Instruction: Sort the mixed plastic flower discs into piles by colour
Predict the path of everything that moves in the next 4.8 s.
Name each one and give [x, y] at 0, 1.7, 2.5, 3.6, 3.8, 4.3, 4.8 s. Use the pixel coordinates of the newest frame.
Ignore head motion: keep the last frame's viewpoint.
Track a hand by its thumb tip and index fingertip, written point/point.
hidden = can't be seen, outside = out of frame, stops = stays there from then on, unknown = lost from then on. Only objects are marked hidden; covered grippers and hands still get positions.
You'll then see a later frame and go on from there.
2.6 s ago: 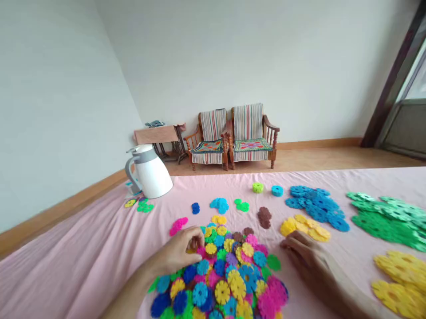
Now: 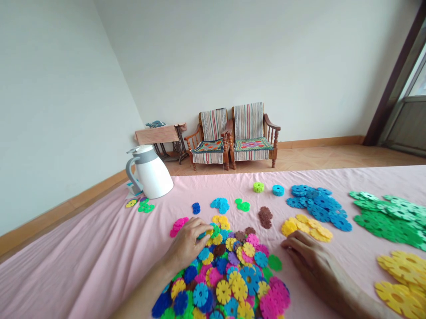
dark green flower disc: [209, 233] [304, 226] hidden hidden hidden hidden hidden
right hand: [289, 250]/[281, 251] [320, 231]/[322, 242] [300, 243]/[308, 258] [297, 251]/[302, 260] [297, 251]/[302, 260] [297, 249]/[302, 260] [295, 248]/[298, 259]

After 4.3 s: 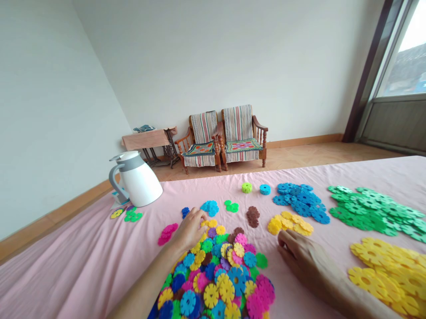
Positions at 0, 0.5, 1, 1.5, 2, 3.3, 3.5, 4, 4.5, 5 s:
yellow flower disc: [204, 223] [203, 221] [256, 264] [285, 224] hidden hidden hidden hidden hidden hidden
yellow flower disc: hidden hidden hidden hidden [234, 258] [234, 258] [234, 258] [237, 261] [279, 225] hidden
left hand: [203, 227]/[208, 222] [211, 225]/[211, 225] [250, 265]/[254, 264] [231, 249]/[235, 246] [199, 250]/[205, 248] [162, 220]/[162, 222] stops
right hand: [282, 246]/[287, 256] [280, 245]/[283, 256] [264, 265]/[265, 276] [286, 233]/[292, 245] [265, 254]/[262, 259] [243, 262]/[233, 259] [248, 263]/[245, 267] [238, 260]/[234, 259] [284, 220]/[280, 223] [234, 261]/[225, 256]

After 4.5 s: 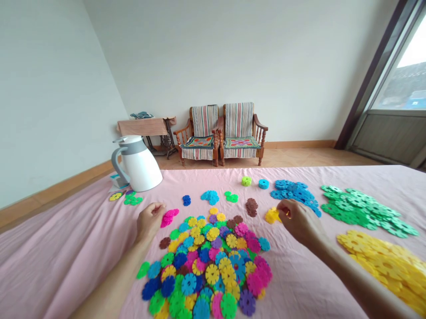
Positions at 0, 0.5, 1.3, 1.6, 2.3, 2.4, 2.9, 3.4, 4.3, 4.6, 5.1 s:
yellow flower disc: [232, 240] [231, 239] [288, 210] hidden hidden hidden hidden hidden hidden hidden hidden
yellow flower disc: [242, 244] [242, 244] [242, 244] [242, 244] [240, 245] [241, 245] [247, 237] [269, 215] hidden hidden hidden
left hand: [165, 205]/[165, 208] [166, 205]/[165, 209] [166, 206]/[165, 209] [166, 206]/[165, 209] [167, 206]/[166, 209] [167, 206]/[166, 209] [167, 206]/[166, 209] [167, 206]/[166, 210] [190, 229]/[192, 223] [192, 230]/[190, 221] [190, 223]/[194, 223]
right hand: [280, 211]/[277, 213] [234, 243]/[226, 238] [284, 209]/[280, 209] [249, 239]/[242, 240] [245, 247]/[241, 243] [245, 245]/[243, 246] [246, 233]/[247, 237] [269, 212]/[271, 217] [259, 225]/[262, 233] stops

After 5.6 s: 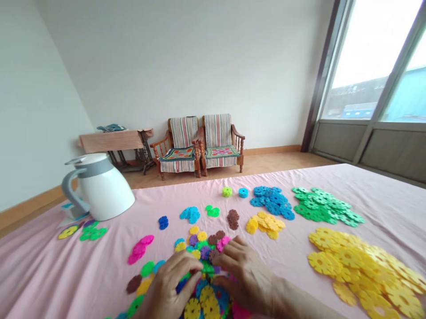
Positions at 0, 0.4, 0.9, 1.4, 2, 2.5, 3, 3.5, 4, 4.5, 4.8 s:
dark green flower disc: [207, 268] [241, 225] [295, 190] hidden hidden hidden hidden hidden hidden hidden hidden
light blue flower disc: [180, 243] [180, 243] [180, 243] [180, 243] [177, 246] [175, 248] [176, 237] [185, 221] hidden hidden hidden
small yellow flower disc: [194, 230] [194, 230] [194, 230] [194, 230] [194, 230] [194, 230] [194, 230] [194, 230] [194, 232] [192, 240] [197, 240]
left hand: [198, 271]/[202, 275] [192, 264]/[195, 260] [184, 254]/[187, 251] [168, 252]/[171, 254] [173, 253]/[187, 243] [171, 257]/[181, 246] [177, 238]/[175, 234] [181, 228]/[185, 224] [191, 236]/[198, 234] [191, 244]/[192, 236] [199, 242]/[199, 239]
right hand: [215, 276]/[217, 273] [248, 226]/[251, 234] [293, 193]/[296, 202] [231, 257]/[243, 271] [233, 252]/[242, 268] [232, 252]/[242, 267] [232, 251]/[242, 266] [231, 251]/[241, 265] stops

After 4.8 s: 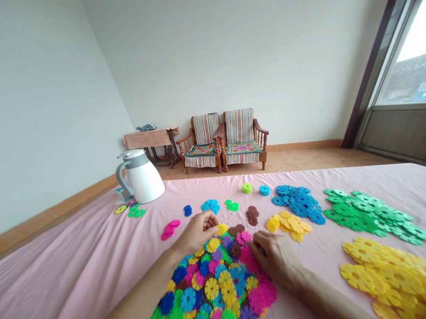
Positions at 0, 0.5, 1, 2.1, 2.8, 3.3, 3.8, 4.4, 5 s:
small yellow flower disc: [216, 229] [258, 230] [271, 219] hidden hidden hidden hidden hidden hidden
brown flower disc: [240, 228] [240, 228] [240, 228] [259, 206] hidden hidden hidden hidden hidden
brown flower disc: [233, 231] [233, 231] [233, 231] [233, 231] [232, 231] [245, 214] hidden hidden hidden
left hand: [218, 230]/[218, 228] [225, 237]/[225, 237] [195, 232]/[196, 235] [197, 239]/[200, 240] stops
right hand: [249, 242]/[257, 256] [261, 230]/[266, 241] [272, 221]/[280, 232] [263, 205]/[261, 206] [237, 227]/[234, 227] [247, 214]/[248, 217] [241, 232]/[239, 234] [243, 244]/[237, 240] [240, 228]/[237, 227]

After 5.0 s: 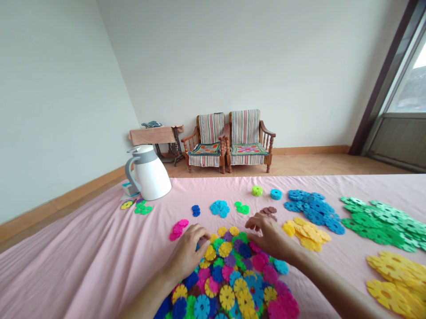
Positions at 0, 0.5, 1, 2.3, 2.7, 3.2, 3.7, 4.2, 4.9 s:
teal flower disc: hidden hidden hidden hidden [240, 241] [241, 240] [247, 225] hidden hidden

